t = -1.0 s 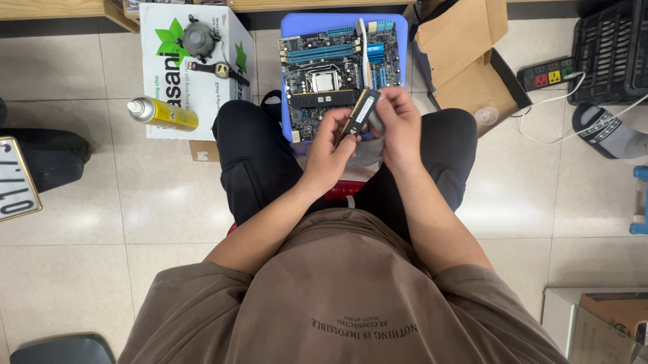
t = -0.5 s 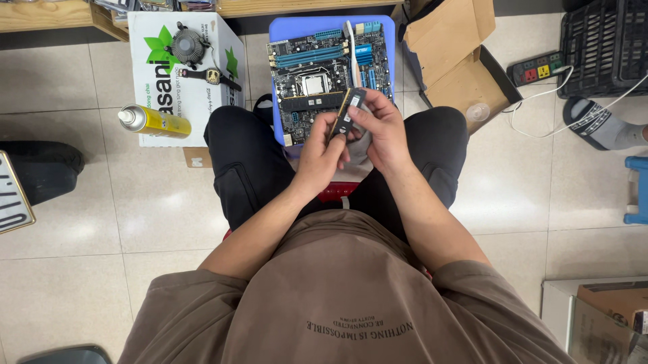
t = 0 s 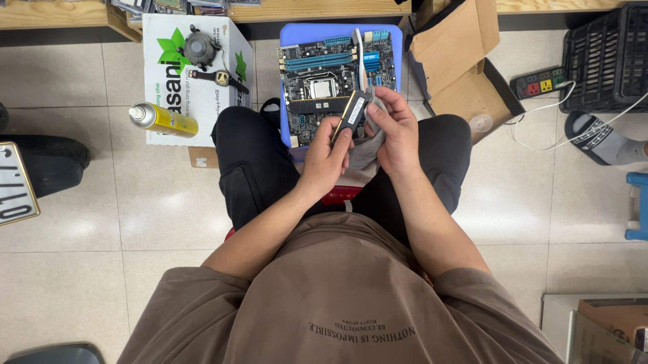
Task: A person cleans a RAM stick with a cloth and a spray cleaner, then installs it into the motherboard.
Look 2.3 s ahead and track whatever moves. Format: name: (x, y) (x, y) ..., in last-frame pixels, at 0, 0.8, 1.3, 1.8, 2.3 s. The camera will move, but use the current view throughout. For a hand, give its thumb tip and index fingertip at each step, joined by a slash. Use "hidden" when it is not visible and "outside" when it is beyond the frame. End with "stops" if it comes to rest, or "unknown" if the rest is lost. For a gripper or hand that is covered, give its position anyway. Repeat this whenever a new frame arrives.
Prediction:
right hand: (371, 110)/(376, 94) (386, 104)/(380, 103) (378, 111)/(376, 102) (374, 110)/(370, 113) (365, 112)/(363, 112)

